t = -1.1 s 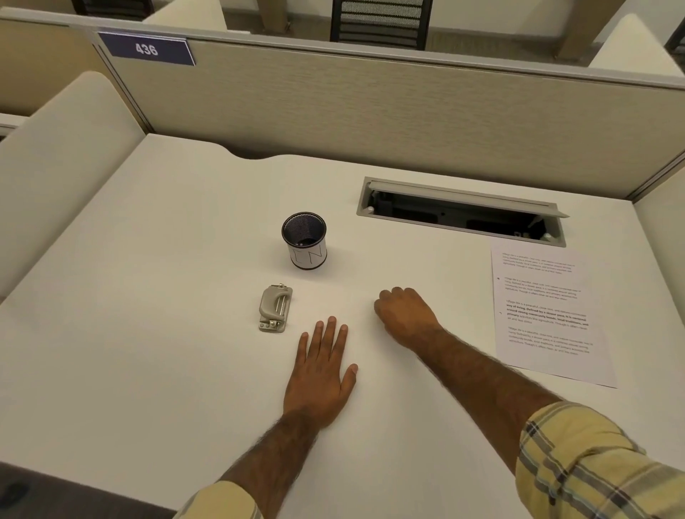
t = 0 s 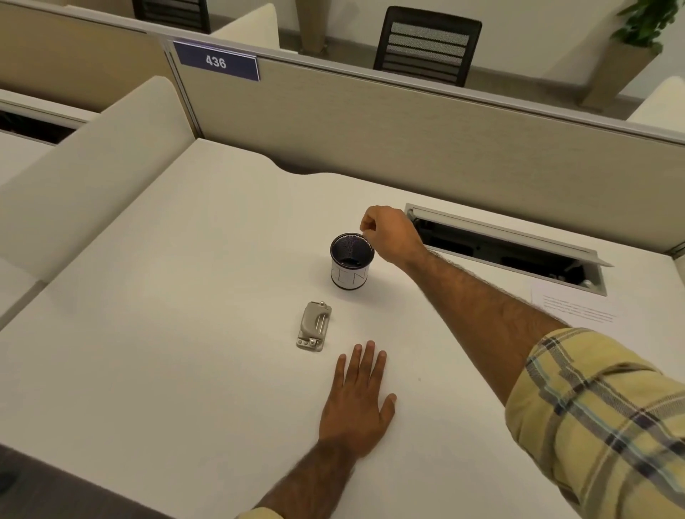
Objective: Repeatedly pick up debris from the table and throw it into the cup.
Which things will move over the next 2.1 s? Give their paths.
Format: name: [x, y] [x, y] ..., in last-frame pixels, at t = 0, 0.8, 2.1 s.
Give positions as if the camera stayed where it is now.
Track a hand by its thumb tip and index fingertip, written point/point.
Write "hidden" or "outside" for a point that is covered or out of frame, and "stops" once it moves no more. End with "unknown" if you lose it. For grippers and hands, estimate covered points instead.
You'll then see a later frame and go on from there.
tiny debris speck: [418, 379] [418, 379] [376, 248]
right hand: [375, 232]/[365, 233] [426, 415]/[429, 374] [382, 248]/[377, 252]

